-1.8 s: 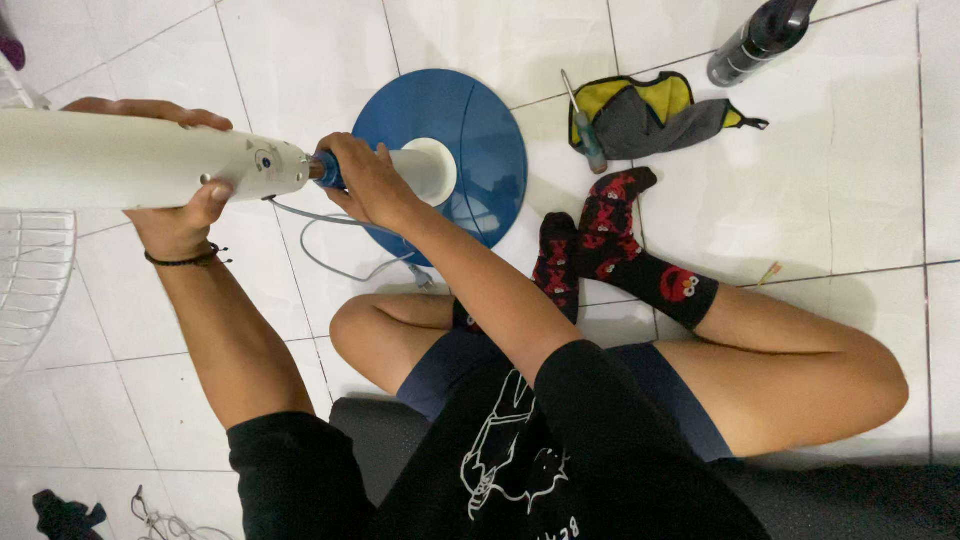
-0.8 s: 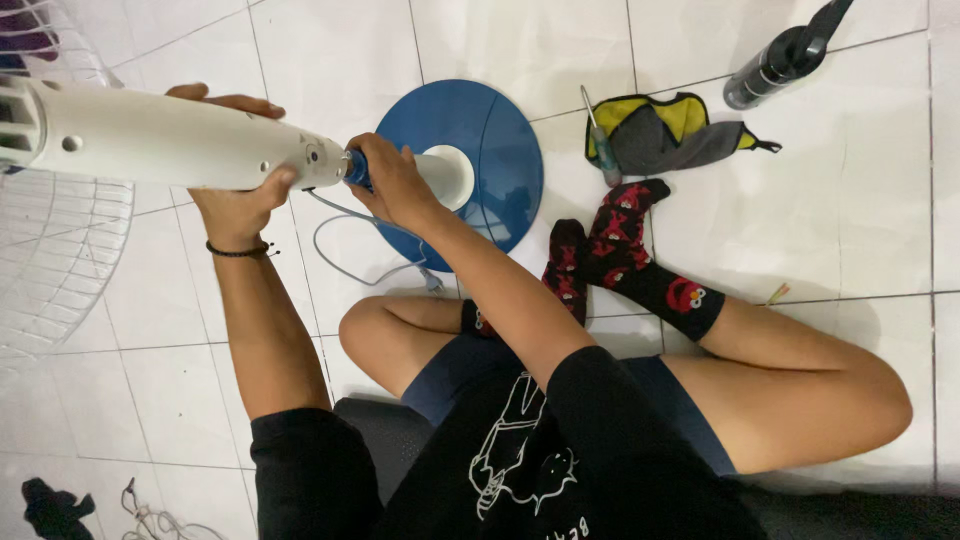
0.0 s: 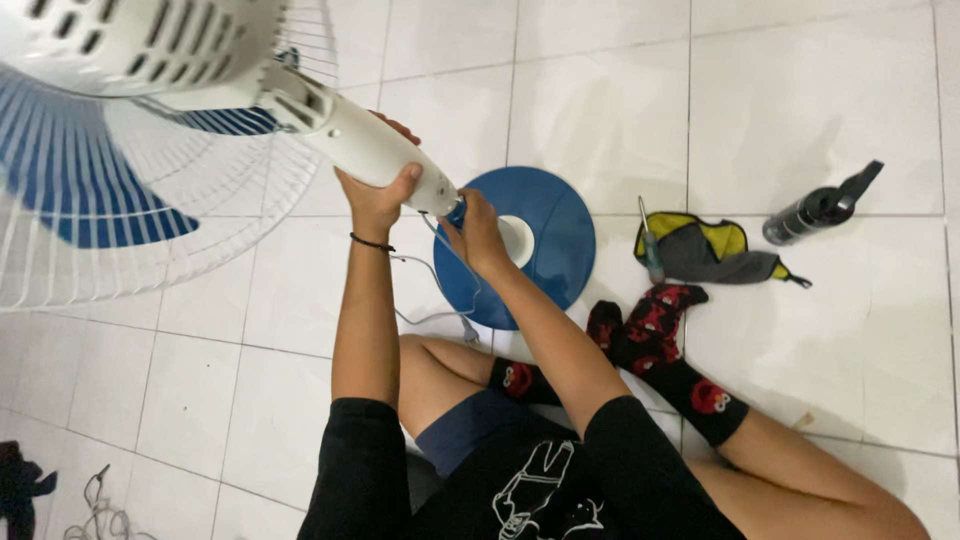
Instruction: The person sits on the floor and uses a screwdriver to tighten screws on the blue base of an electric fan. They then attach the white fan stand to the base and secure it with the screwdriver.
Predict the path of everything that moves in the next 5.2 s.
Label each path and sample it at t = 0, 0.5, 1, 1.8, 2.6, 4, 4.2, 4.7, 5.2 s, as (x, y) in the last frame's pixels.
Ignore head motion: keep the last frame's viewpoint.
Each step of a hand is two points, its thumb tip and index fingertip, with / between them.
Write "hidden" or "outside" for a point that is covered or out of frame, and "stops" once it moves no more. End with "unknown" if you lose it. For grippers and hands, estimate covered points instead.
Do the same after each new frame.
white standing fan with blue base: (382, 158) (424, 129) (414, 129) (400, 136) (413, 140) (421, 142) stops
green-handled screwdriver: (651, 247) (651, 247) (651, 247) (642, 235) (540, 263) (525, 252) stops
left hand: (419, 165)/(382, 117) (454, 169)/(436, 121) (436, 175)/(425, 121) (434, 165)/(425, 117) (437, 184)/(452, 131) (434, 188)/(462, 128) stops
right hand: (440, 219)/(458, 194) (452, 204)/(479, 182) (456, 216)/(477, 177) (631, 270)/(652, 255) (527, 306)/(540, 286) (513, 298)/(529, 280) (511, 296)/(526, 277) (507, 295)/(525, 284) (497, 294)/(522, 286)

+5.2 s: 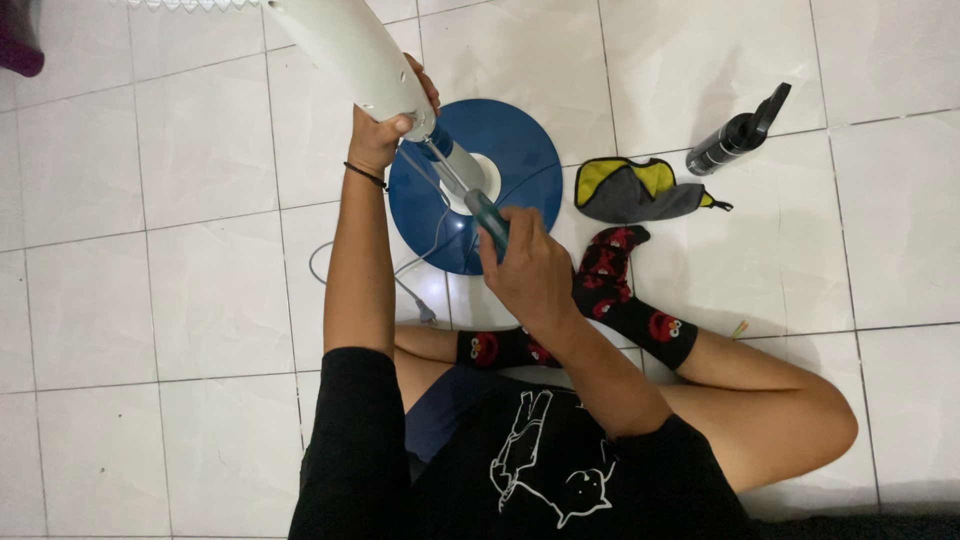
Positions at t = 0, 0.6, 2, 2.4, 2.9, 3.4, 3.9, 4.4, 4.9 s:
right hand: (482, 232)/(506, 220) (478, 233)/(505, 219) (476, 226)/(501, 222) (476, 234)/(500, 213) (477, 237)/(498, 213) (478, 236)/(501, 204) (473, 225)/(497, 209) (474, 230)/(490, 199) (507, 220)/(464, 194)

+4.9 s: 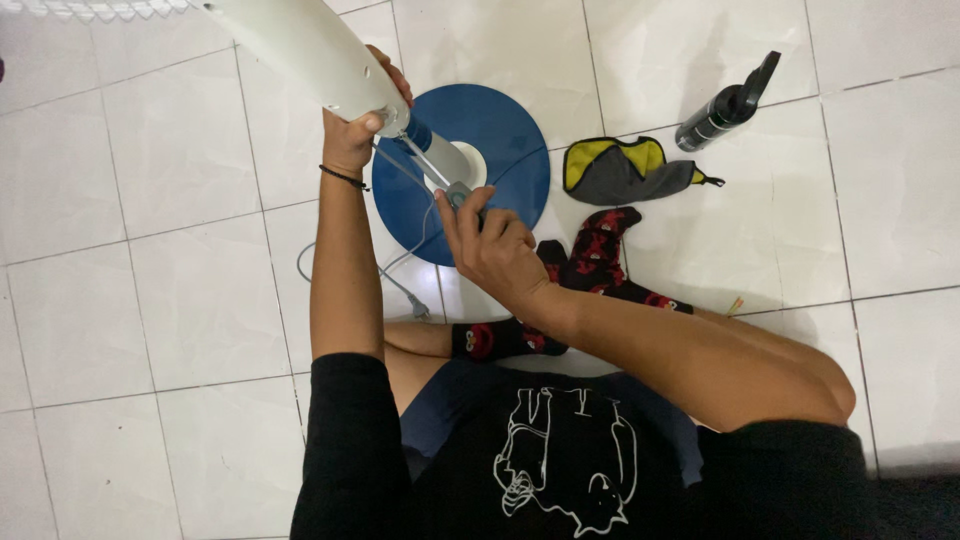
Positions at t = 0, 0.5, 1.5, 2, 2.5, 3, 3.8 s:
left hand: (383, 121)/(387, 61) (384, 114)/(388, 51) (370, 124)/(375, 58) (379, 127)/(380, 62) (384, 119)/(385, 58) (385, 129)/(390, 75) (420, 132)/(392, 111)
right hand: (489, 212)/(443, 187) (471, 228)/(449, 174) (472, 215)/(424, 184) (455, 227)/(437, 183) (451, 225)/(443, 176) (441, 231)/(454, 172) (500, 210)/(465, 178)

